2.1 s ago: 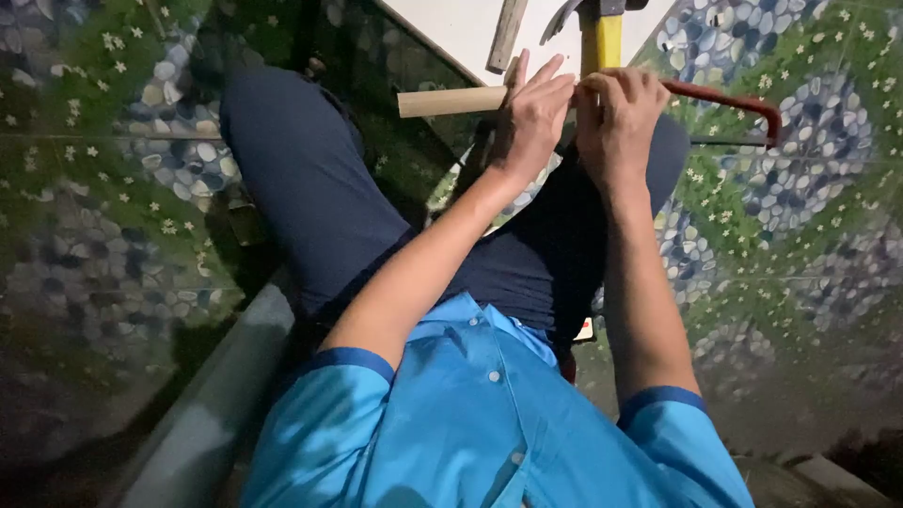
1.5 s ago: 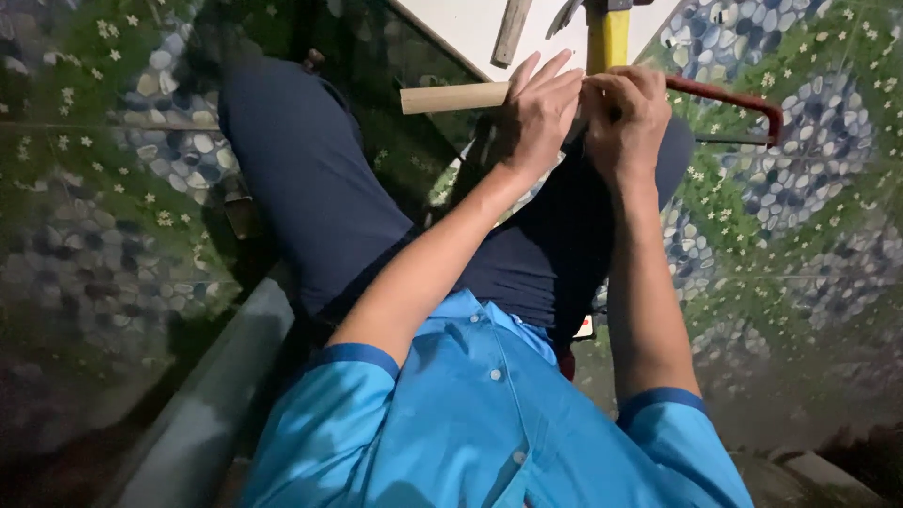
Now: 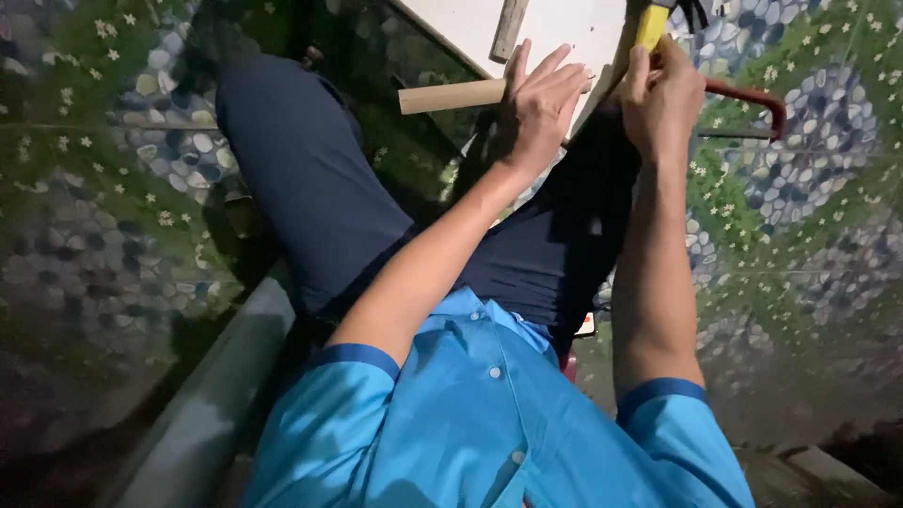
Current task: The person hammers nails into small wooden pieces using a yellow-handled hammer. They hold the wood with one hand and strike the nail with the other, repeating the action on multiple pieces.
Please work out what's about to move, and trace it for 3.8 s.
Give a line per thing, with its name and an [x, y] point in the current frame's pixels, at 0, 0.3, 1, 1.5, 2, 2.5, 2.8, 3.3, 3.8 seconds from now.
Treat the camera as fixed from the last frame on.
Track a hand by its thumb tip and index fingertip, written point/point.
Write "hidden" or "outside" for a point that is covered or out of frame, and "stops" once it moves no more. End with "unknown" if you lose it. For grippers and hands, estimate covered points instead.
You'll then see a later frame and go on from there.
yellow-handled claw hammer: [652, 28] [654, 27] [650, 54] stops
long light wooden strip: [492, 92] [494, 93] [493, 97] [488, 106] [487, 107] stops
left hand: [587, 86]/[594, 76] [584, 83]/[594, 74] [569, 87]/[584, 68] [557, 92]/[569, 65] [556, 92]/[571, 69] [567, 78]/[572, 99] [570, 79]/[583, 55] [571, 81]/[577, 58] [567, 79]/[575, 56]
right hand: [644, 50]/[639, 74] [638, 46]/[666, 6] [602, 79]/[601, 81] [594, 82]/[594, 91] [587, 82]/[588, 96] [589, 82]/[586, 90] stops

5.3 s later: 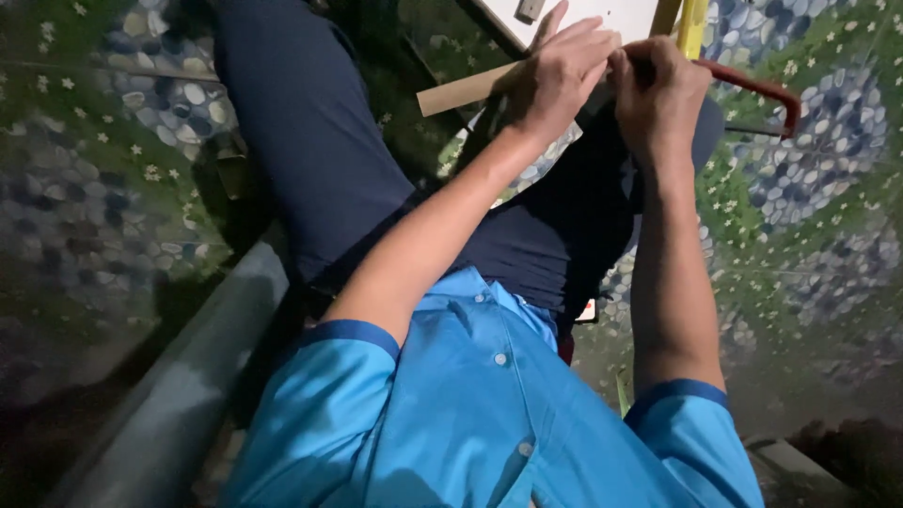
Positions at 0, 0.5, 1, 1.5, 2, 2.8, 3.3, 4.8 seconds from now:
yellow-handled claw hammer: [693, 27] [693, 27] [693, 27] [693, 27] [687, 21] [665, 111] [658, 104] [666, 114]
left hand: [610, 56]/[618, 51] [602, 55]/[623, 31] [607, 45]/[601, 59] [604, 45]/[603, 47] [603, 48]/[612, 40] [600, 49]/[614, 38] [587, 48]/[608, 28] [580, 63]/[606, 22]
right hand: [618, 52]/[625, 58] [615, 49]/[623, 56] [618, 49]/[627, 63] [625, 49]/[615, 52] [665, 25]/[669, 18] [656, 159]/[657, 123] [645, 154]/[656, 113] [639, 159]/[672, 130]

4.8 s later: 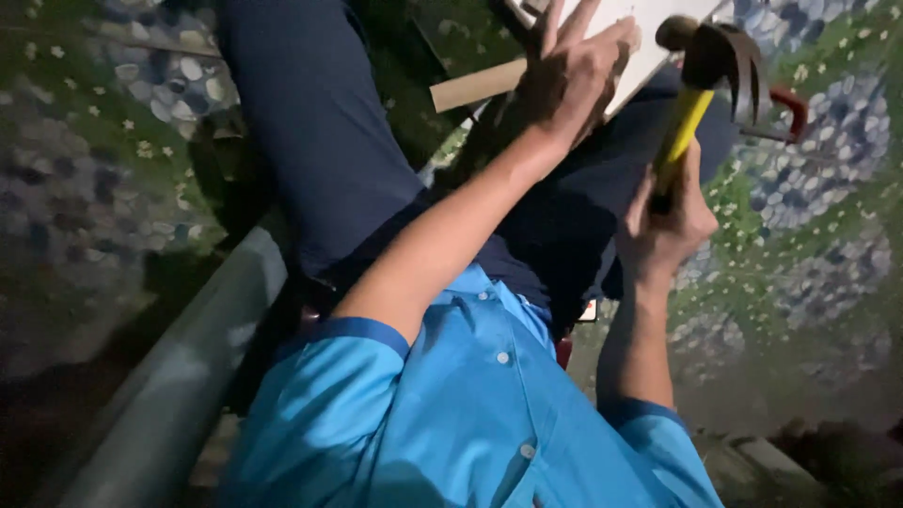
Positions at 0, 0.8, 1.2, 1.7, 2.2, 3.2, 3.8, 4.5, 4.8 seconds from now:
yellow-handled claw hammer: [687, 120] [690, 122] [667, 112] [674, 123] [673, 123] [675, 129] [660, 127] [630, 167] [655, 154]
long light wooden strip: [526, 72] [525, 74] [526, 71] [531, 74] [525, 72] [525, 71] [524, 72] [539, 89] [535, 90]
left hand: [603, 63]/[630, 19] [632, 40]/[631, 40] [619, 40]/[626, 15] [628, 43]/[637, 25] [628, 46]/[629, 46] [629, 41]/[636, 32] [615, 37]/[628, 30] [606, 30]/[623, 10] [606, 59]/[620, 10]
right hand: [658, 166]/[695, 139] [654, 165]/[694, 144] [644, 158]/[666, 126] [646, 172]/[679, 143] [644, 174]/[679, 146] [645, 176]/[680, 150] [639, 178]/[667, 144] [623, 194]/[642, 168] [637, 196]/[664, 170]

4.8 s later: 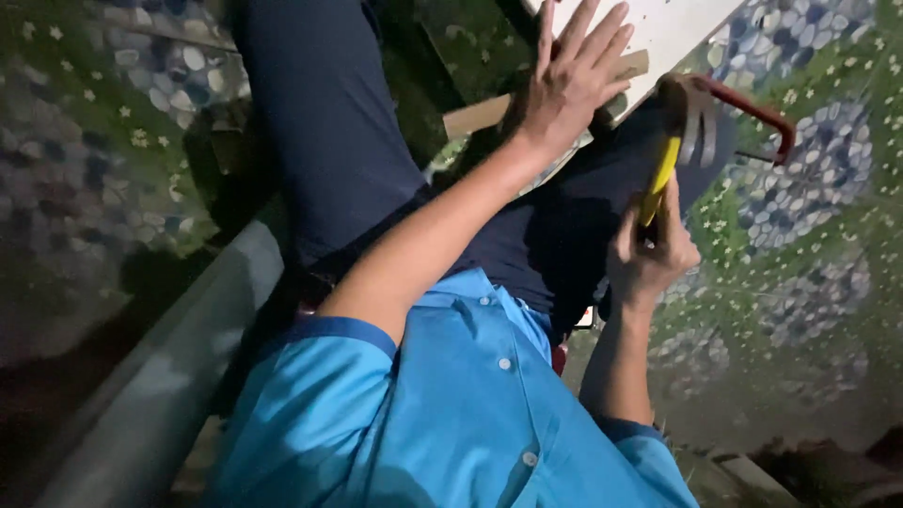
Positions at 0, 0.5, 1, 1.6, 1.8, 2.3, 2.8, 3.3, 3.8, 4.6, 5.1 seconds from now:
yellow-handled claw hammer: [666, 158] [634, 159] [638, 152] [637, 134] [656, 149] [680, 167] [684, 148] [674, 158] [675, 157] [667, 149] [668, 150]
long light wooden strip: [546, 93] [543, 86] [565, 104] [604, 129] [596, 140] [588, 128] [585, 128] [581, 125] [578, 120] [575, 124] [574, 127]
left hand: [616, 67]/[634, 19] [602, 34]/[632, 18] [560, 98]/[529, 78] [580, 150]/[560, 177] [567, 165]/[560, 175] [568, 159]/[552, 175] [559, 158]/[549, 172] [554, 149]/[543, 177] [557, 155]/[540, 171] [552, 158]/[544, 165] [545, 161]/[540, 165]
right hand: [645, 200]/[674, 174] [626, 188]/[646, 161] [628, 179]/[648, 150] [627, 178]/[647, 147] [635, 187]/[659, 160] [645, 209]/[678, 186] [651, 187]/[685, 163] [637, 195]/[674, 174] [636, 192]/[671, 172] stops

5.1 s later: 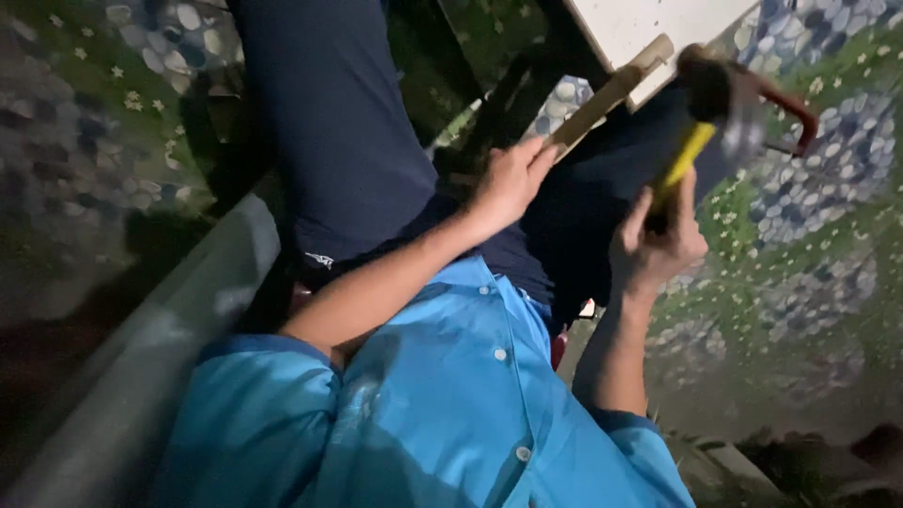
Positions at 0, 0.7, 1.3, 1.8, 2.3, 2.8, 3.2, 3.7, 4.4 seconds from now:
yellow-handled claw hammer: [693, 145] [670, 141] [674, 152] [658, 149] [673, 143] [692, 153] [685, 159] [676, 148] [681, 159]
left hand: [558, 149]/[552, 153] [558, 153]/[550, 158] [551, 148]/[542, 179] [548, 145]/[533, 181] [548, 147]/[534, 179] [548, 150]/[525, 170] [558, 153]/[540, 187] [550, 151]/[534, 190] [547, 152]/[534, 194]
right hand: [653, 188]/[692, 167] [649, 187]/[678, 156] [642, 193]/[678, 167] [634, 193]/[660, 162] [637, 178]/[672, 155] [649, 191]/[682, 170] [644, 193]/[679, 175] [644, 185]/[678, 165] [649, 194]/[688, 167]

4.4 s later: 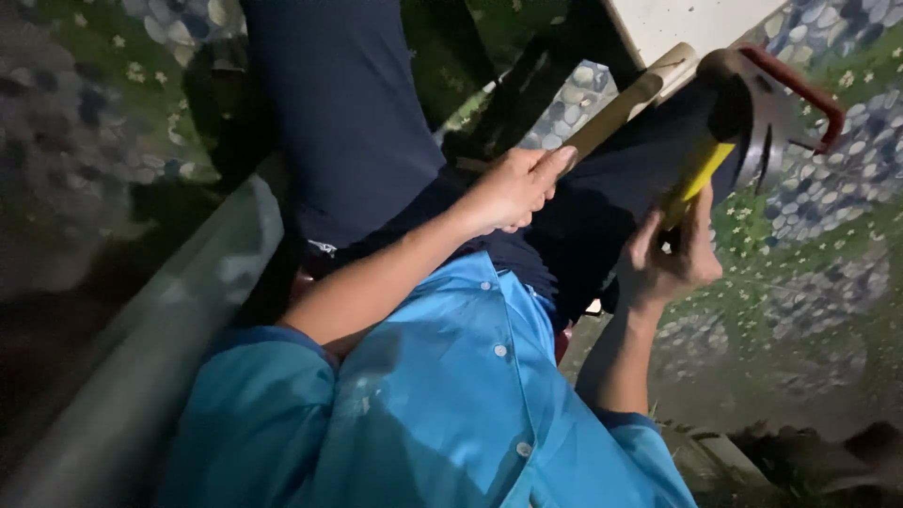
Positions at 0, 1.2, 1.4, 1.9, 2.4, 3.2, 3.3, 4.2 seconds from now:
yellow-handled claw hammer: [707, 164] [696, 160] [690, 158] [696, 162] [698, 170] [682, 161] [690, 169] [742, 74]
long light wooden strip: [605, 123] [596, 119] [600, 123] [597, 118] [596, 119] [594, 123] [594, 121] [585, 121]
left hand: [563, 150]/[546, 193] [555, 157]/[551, 171] [563, 159]/[554, 175] [553, 157]/[544, 172] [555, 159]/[542, 185] [555, 157]/[544, 179] [546, 160]/[538, 181] [548, 152]/[528, 184]
right hand: [668, 199]/[713, 174] [665, 205]/[696, 173] [662, 200]/[691, 173] [661, 202]/[698, 176] [661, 198]/[704, 179] [655, 197]/[684, 170] [664, 202]/[695, 177] [715, 115]/[756, 82]

